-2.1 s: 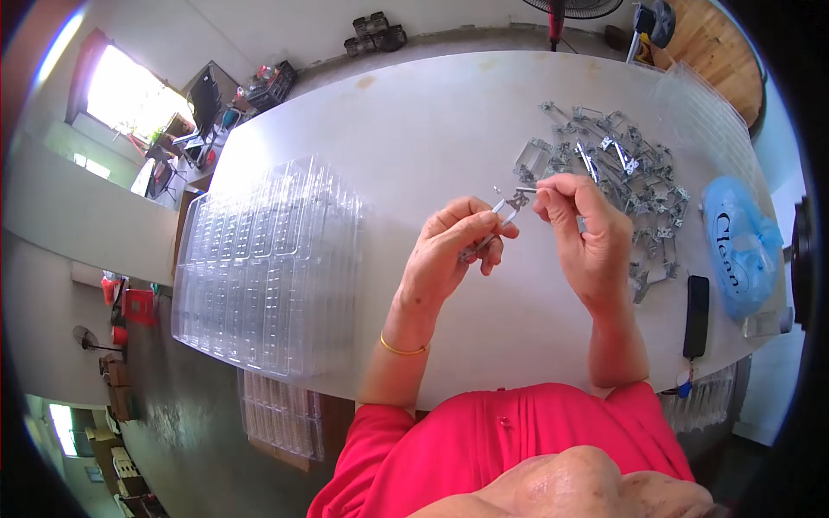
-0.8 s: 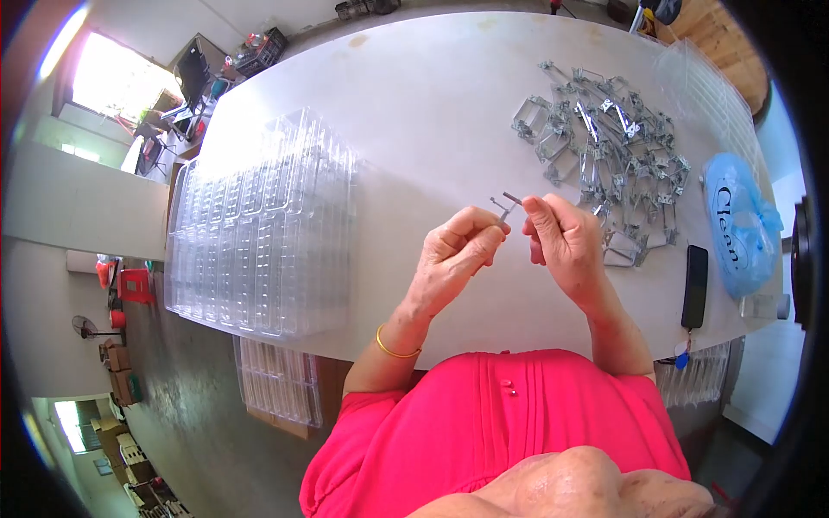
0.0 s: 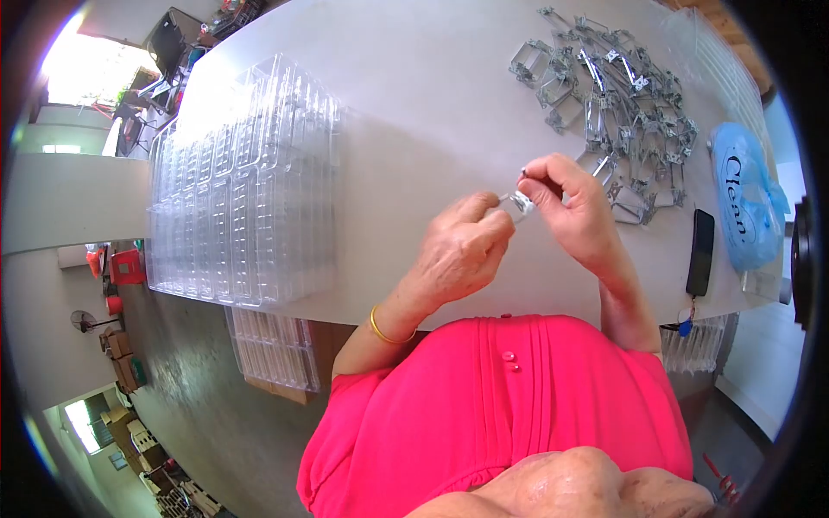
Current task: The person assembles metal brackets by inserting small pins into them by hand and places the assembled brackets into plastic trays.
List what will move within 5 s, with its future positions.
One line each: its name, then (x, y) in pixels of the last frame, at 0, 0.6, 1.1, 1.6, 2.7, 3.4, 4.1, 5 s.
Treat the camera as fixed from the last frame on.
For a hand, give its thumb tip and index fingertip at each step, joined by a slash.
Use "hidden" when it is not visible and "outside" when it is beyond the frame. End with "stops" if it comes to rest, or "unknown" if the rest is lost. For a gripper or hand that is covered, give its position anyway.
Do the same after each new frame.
metal bracket: (503, 214) (486, 204) (493, 210) (506, 224) (489, 216) (487, 204) (495, 218) (504, 228)
small metal pin: (525, 174) (529, 178) (530, 179) (524, 188) (525, 193) (537, 185) (513, 213) (501, 216)
left hand: (505, 228)/(502, 228) (466, 190)/(476, 210) (483, 205)/(496, 220) (512, 238)/(511, 240) (478, 206)/(484, 228) (492, 222)/(492, 220) (500, 221)/(494, 215) (505, 247)/(501, 243)
right hand: (526, 187)/(531, 181) (547, 187)/(555, 188) (545, 185)/(558, 199) (548, 170)/(547, 224) (537, 201)/(545, 194) (551, 202)/(552, 205) (530, 221)/(532, 214) (518, 219)/(521, 222)

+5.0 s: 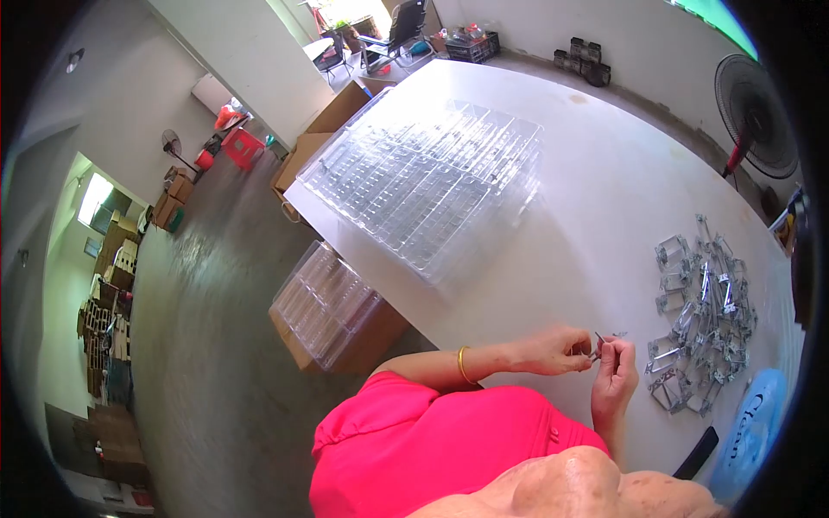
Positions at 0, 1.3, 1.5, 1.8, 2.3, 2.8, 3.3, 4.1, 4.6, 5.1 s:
metal bracket: (597, 347) (602, 368) (598, 374) (589, 372) (346, 167) (366, 112) (371, 117) hidden hidden hidden
small metal pin: (601, 338) (601, 359) (601, 362) (607, 374) (578, 365) (569, 359) (572, 355) hidden hidden (582, 417)
left hand: (590, 359)/(586, 357) (585, 369)/(583, 372) (582, 382)/(586, 379) (568, 386)/(572, 387) (347, 156)/(350, 153) (354, 118)/(359, 116) (358, 120)/(364, 119) (415, 105)/(413, 99) (683, 307)/(677, 301) (677, 253)/(670, 246)
right hand: (610, 346)/(609, 350) (613, 373)/(611, 370) (612, 376)/(611, 373) (618, 383)/(616, 379) (588, 370)/(589, 374) (578, 364)/(577, 368) (580, 360)/(579, 364) (571, 371)/(575, 366) (574, 413)/(579, 411) (588, 419)/(590, 419)

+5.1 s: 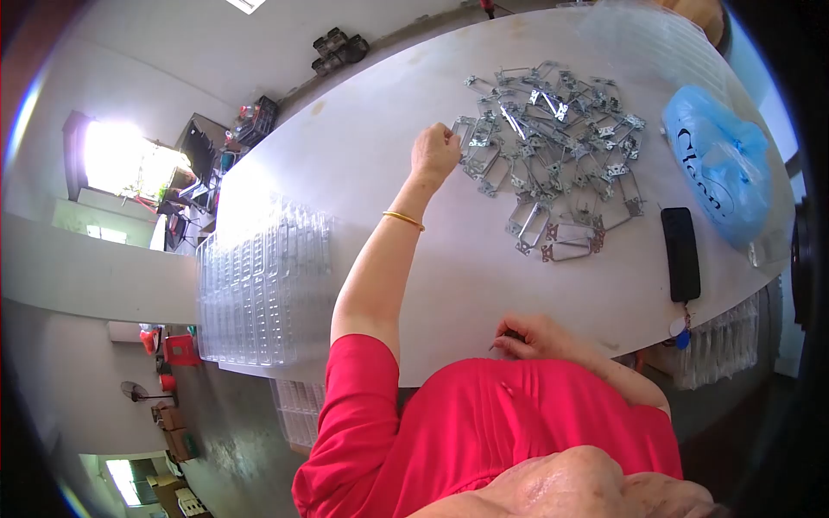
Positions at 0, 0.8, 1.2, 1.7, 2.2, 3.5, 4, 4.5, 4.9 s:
metal bracket: (475, 132) (487, 111) (465, 184) (461, 282) (429, 299) (428, 313) (433, 303) (437, 310) (415, 307)
small metal pin: (494, 347) (494, 344) (496, 305) (497, 235) (472, 237) (429, 283) (435, 285) (447, 295) (454, 275)
left hand: (457, 141)/(450, 141) (479, 124)/(473, 126) (435, 198)/(455, 195) (429, 292)/(448, 292) (408, 296)/(435, 299) (423, 313)/(438, 325) (444, 318)/(444, 314) (448, 323)/(444, 317) (407, 308)/(414, 319)
right hand: (500, 344)/(504, 341) (500, 340)/(503, 337) (504, 329)/(505, 330) (496, 255)/(503, 254) (452, 268)/(462, 269) (441, 288)/(444, 285) (442, 284)/(457, 290) (446, 299)/(443, 292) (462, 279)/(467, 267)

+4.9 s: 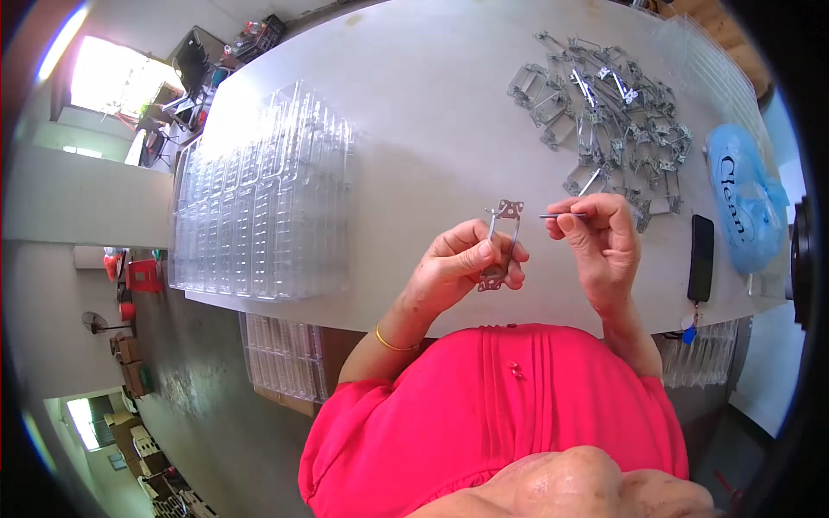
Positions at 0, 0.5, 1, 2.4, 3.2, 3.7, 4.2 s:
metal bracket: (500, 243) (503, 247) (503, 248) (497, 255) (475, 224) (480, 222) (503, 240)
small metal pin: (560, 215) (537, 214) (521, 221) (535, 218) (524, 233) (519, 242) hidden
left hand: (490, 243)/(493, 257) (489, 246)/(494, 262) (512, 276)/(508, 280) (490, 255)/(486, 273) (478, 246)/(480, 216) (481, 242)/(480, 191) (474, 226)/(493, 256)
right hand: (567, 221)/(578, 210) (546, 221)/(560, 220) (538, 223)/(547, 249) (557, 220)/(563, 212) (538, 230)/(548, 227) (528, 222)/(535, 227) (541, 227)/(554, 224)

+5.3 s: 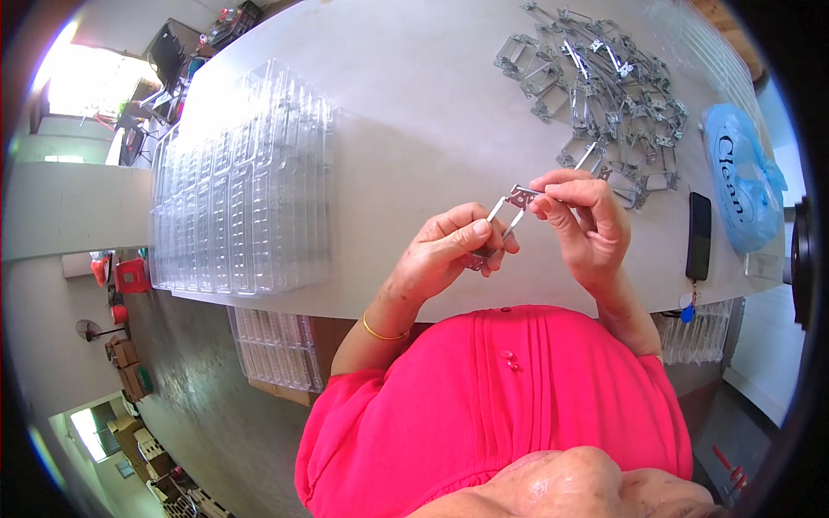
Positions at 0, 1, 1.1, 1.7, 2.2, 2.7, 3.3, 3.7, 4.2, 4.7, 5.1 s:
metal bracket: (500, 224) (497, 222) (496, 223) (491, 223) (492, 221) (503, 229) (514, 262) (496, 233) (491, 233) (497, 222) (504, 216)
small metal pin: (531, 192) (517, 196) (517, 200) (544, 190) (531, 190) (516, 194) (544, 253) (539, 201) (524, 210) (543, 210) (529, 214)
left hand: (480, 217)/(494, 243) (496, 242)/(493, 241) (496, 242)/(493, 239) (481, 224)/(489, 244) (473, 220)/(486, 242) (498, 252)/(495, 259) (500, 287)/(496, 287) (490, 252)/(489, 272) (482, 232)/(490, 254) (501, 238)/(491, 229) (509, 247)/(489, 208)
right hand: (544, 203)/(554, 191) (528, 200)/(523, 194) (528, 205)/(522, 200) (567, 180)/(570, 179) (552, 198)/(564, 195) (542, 202)/(533, 210) (541, 229)/(532, 236) (557, 175)/(552, 179) (529, 217)/(539, 208) (532, 211)/(544, 209) (536, 208)/(550, 209)

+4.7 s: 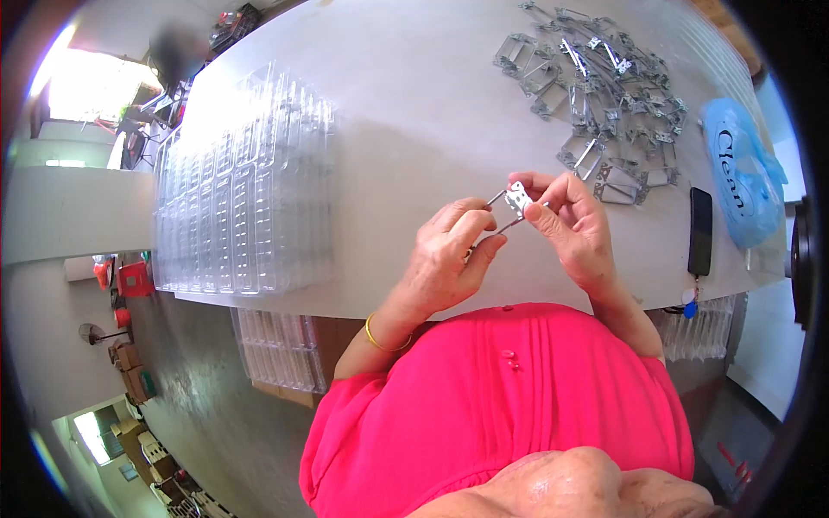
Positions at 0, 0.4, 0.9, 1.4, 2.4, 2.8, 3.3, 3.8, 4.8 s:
metal bracket: (497, 219) (504, 213) (513, 214) (495, 241) (143, 276) (157, 250) (168, 247) (172, 244) hidden
small metal pin: (543, 206) (530, 210) (532, 209) (515, 230) (489, 250) (490, 244) (487, 244) (488, 243) hidden
left hand: (502, 235)/(491, 226) (510, 243)/(490, 205) (481, 244)/(489, 230) (477, 273)/(479, 268) (148, 286)/(150, 285) (158, 259)/(160, 261) (171, 260)/(171, 259) (173, 260)/(173, 256) (229, 306)/(221, 289)
right hand: (532, 207)/(545, 205) (536, 204)/(550, 204) (546, 191)/(552, 192) (529, 201)/(537, 203) (487, 230)/(494, 232) (489, 227)/(499, 227) (487, 227)/(498, 229) (487, 228)/(498, 229) (492, 231)/(495, 232)

